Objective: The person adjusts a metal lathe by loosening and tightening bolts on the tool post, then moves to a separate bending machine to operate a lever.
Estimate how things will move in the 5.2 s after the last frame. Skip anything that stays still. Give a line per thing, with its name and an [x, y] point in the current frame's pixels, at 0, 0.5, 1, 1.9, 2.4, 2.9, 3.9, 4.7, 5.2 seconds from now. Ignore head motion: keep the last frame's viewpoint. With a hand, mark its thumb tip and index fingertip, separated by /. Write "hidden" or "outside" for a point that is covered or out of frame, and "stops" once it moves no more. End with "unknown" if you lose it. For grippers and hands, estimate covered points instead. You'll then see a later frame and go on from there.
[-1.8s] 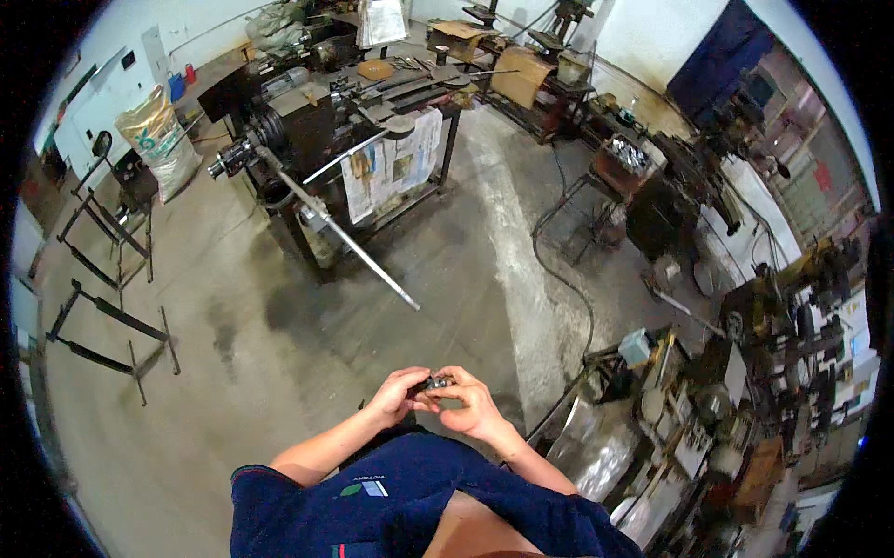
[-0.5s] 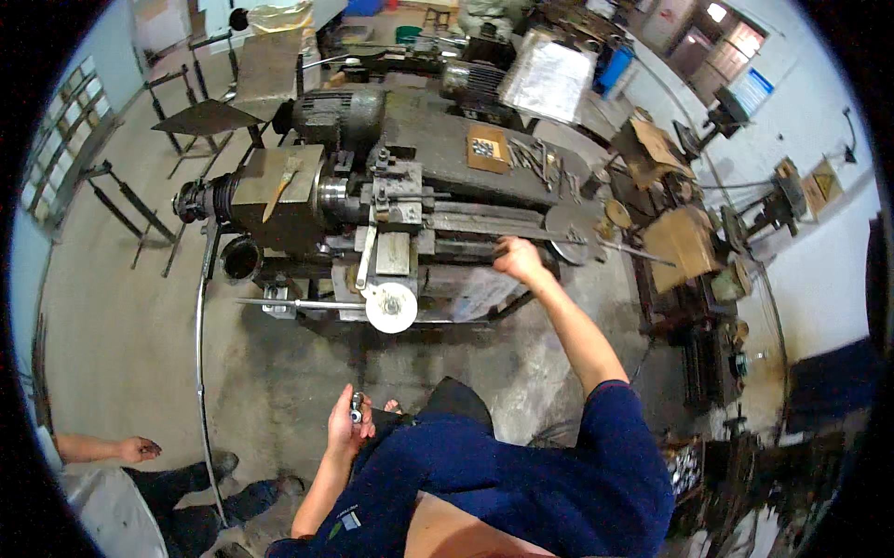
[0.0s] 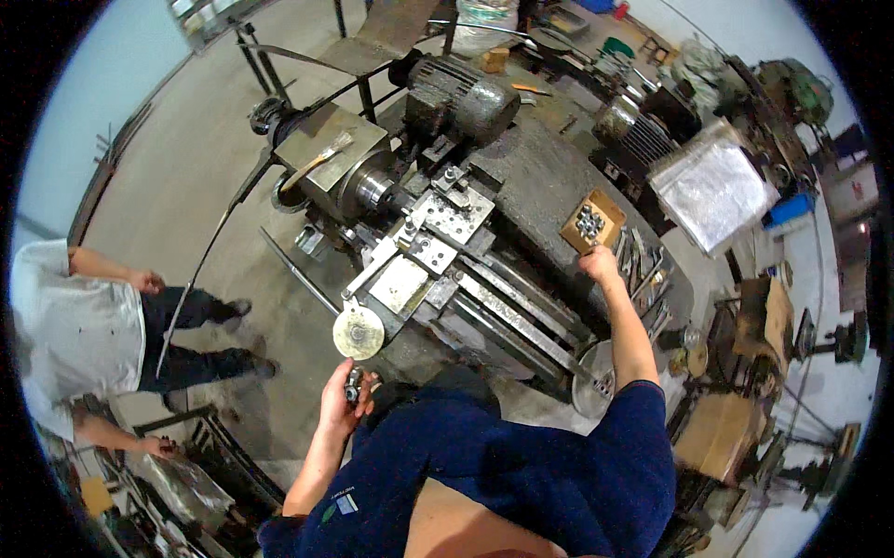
short steel hex nut: [352, 395] [422, 361] [437, 375] [542, 325] [582, 303] [605, 280] [618, 275] stops
small shiny steel fitting: [355, 378] [425, 349] [444, 364] [565, 348] [620, 337] [620, 378] [606, 337] hidden hidden
long curved steel lever: [200, 268] [200, 268] [200, 268] [200, 268] [200, 268] [200, 268] [200, 268] [212, 248] [245, 234]
left hand: [344, 358]/[365, 378] [427, 324]/[439, 339] [454, 349]/[464, 357] [546, 307]/[541, 311] [581, 299]/[579, 297] [604, 290]/[607, 279] [603, 317]/[603, 304] [188, 308]/[181, 297] [210, 317]/[205, 317]
right hand: [582, 260]/[588, 255] [562, 284]/[561, 261] [575, 291]/[579, 266] [553, 345]/[541, 332] [619, 361]/[615, 343] [621, 400]/[619, 384] [615, 360]/[604, 342] [404, 212]/[412, 203] [409, 203]/[411, 202]

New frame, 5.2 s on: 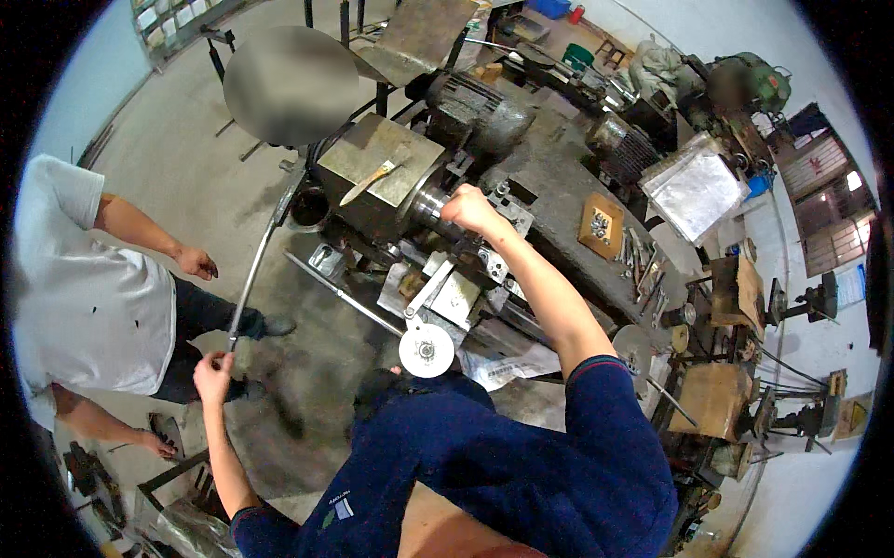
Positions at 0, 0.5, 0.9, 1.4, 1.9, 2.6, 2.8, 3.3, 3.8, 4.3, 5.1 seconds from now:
long curved steel lever: [258, 258] [254, 273] [220, 264] [219, 234] [221, 242] stops
left hand: [228, 356]/[220, 356] [235, 345]/[235, 345] [193, 311]/[191, 307] [172, 286]/[171, 273] [254, 262]/[258, 247] [537, 431]/[554, 430] [543, 428]/[556, 423] [579, 378]/[580, 367] [570, 355]/[566, 350] [587, 340]/[579, 334] [582, 349]/[575, 341]
right hand: [451, 219]/[453, 218] [444, 217]/[453, 216] [459, 217]/[466, 215] [467, 220]/[475, 219] [432, 313]/[441, 298] [544, 478]/[549, 470] [553, 475]/[559, 467] [625, 408]/[627, 396] [622, 308]/[623, 296] [636, 302]/[632, 301] [618, 306]/[616, 302]

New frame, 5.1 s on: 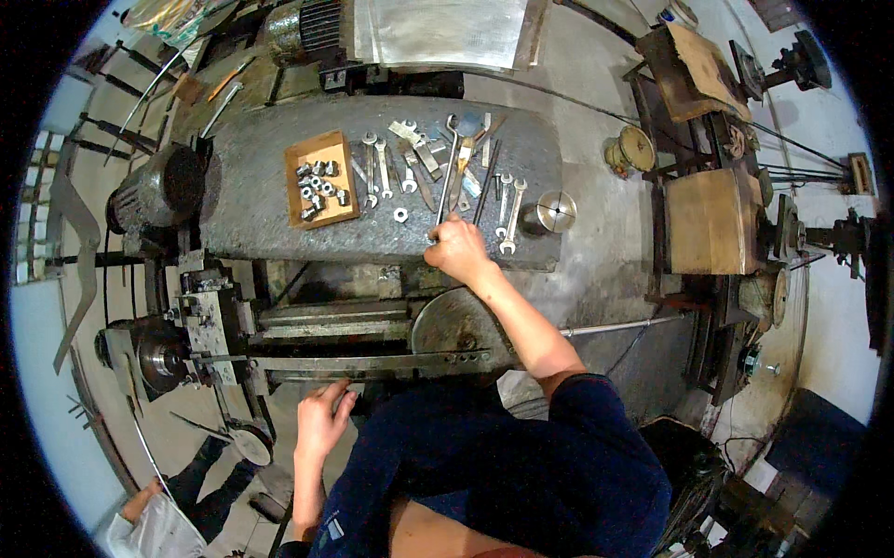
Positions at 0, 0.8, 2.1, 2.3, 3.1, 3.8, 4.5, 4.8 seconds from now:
long offset ring wrench: [448, 174] [475, 175] [458, 204] [452, 211] hidden hidden hidden hidden
left hand: [353, 395]/[347, 383] [355, 414]/[348, 402] [353, 475]/[345, 462] [349, 501]/[341, 490] [385, 548]/[380, 543] outside outside outside/[260, 557]
right hand: [433, 252]/[433, 242] [452, 233]/[462, 228] [458, 264]/[468, 249] [452, 258]/[466, 241] [346, 524]/[334, 530] outside [263, 455]/[262, 450] [238, 479]/[240, 476]

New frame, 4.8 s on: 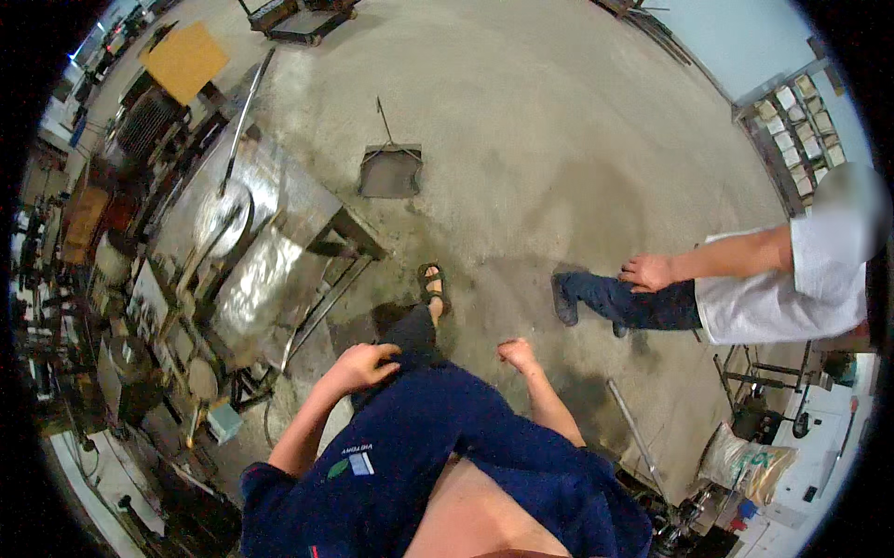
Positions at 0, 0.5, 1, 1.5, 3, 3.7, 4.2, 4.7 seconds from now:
left hand: [397, 368]/[398, 352] [483, 99]/[483, 94] [430, 27]/[423, 30] outside [153, 67]/[156, 67] [144, 83]/[150, 85] stops
right hand: [501, 354]/[500, 354] [559, 228]/[562, 232] [522, 49]/[523, 51] [426, 14]/[426, 16] [166, 56]/[167, 58] [136, 89]/[136, 93] [122, 109]/[123, 110] [113, 120]/[115, 125]

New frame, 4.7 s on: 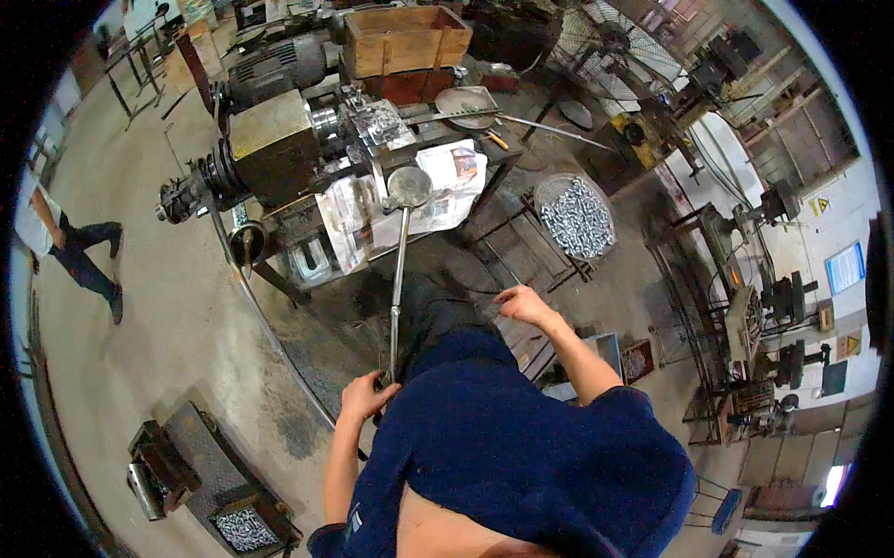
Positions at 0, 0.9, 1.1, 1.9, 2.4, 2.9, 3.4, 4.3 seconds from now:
straight steel lever with round hub: [395, 307] [385, 315] [391, 294] [393, 365] [388, 378] [395, 396] [394, 394] [406, 343]
left hand: [398, 387]/[382, 374] [392, 354]/[382, 357] [391, 342]/[386, 345] [397, 375]/[398, 376] [397, 377]/[397, 379] [401, 389]/[399, 391] [402, 383]/[399, 382] [407, 338]/[403, 330]
right hand: [503, 311]/[496, 301] [529, 163]/[523, 157] [535, 145]/[530, 141] [512, 130]/[507, 134] [472, 111]/[463, 112] [471, 119]/[464, 123] [466, 114]/[458, 119] [412, 131]/[411, 133]

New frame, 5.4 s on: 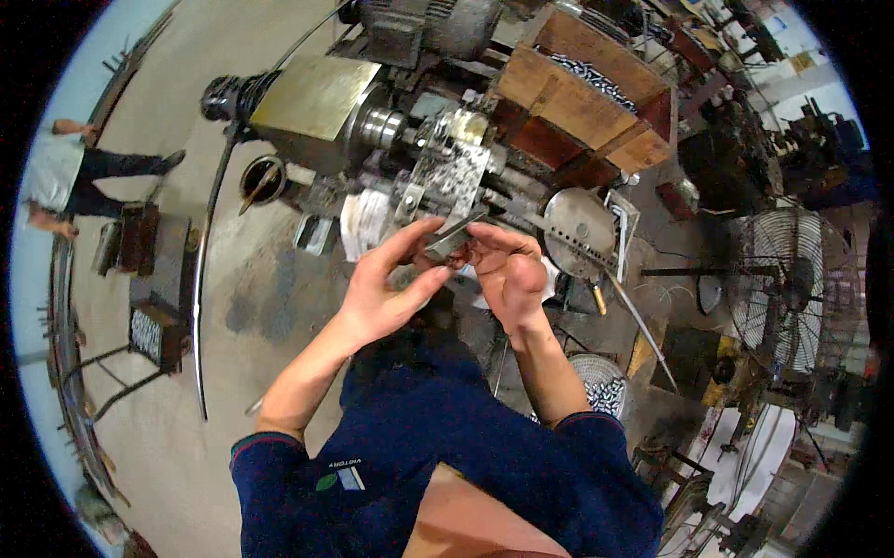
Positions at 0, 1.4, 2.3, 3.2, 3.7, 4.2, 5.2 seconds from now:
lathe cutting tool bit: [451, 237] [230, 439] [134, 460] [95, 324] [99, 217] [135, 96] outside
left hand: [442, 269]/[435, 219] [204, 436]/[201, 410] [129, 466]/[122, 450] [75, 316]/[80, 307] [93, 194]/[99, 192] [131, 80]/[138, 75] outside
right hand: [520, 261]/[479, 227] [269, 461]/[254, 454] [145, 464]/[145, 464] [97, 321]/[99, 334] [110, 211]/[108, 222] [142, 85]/[138, 100] outside

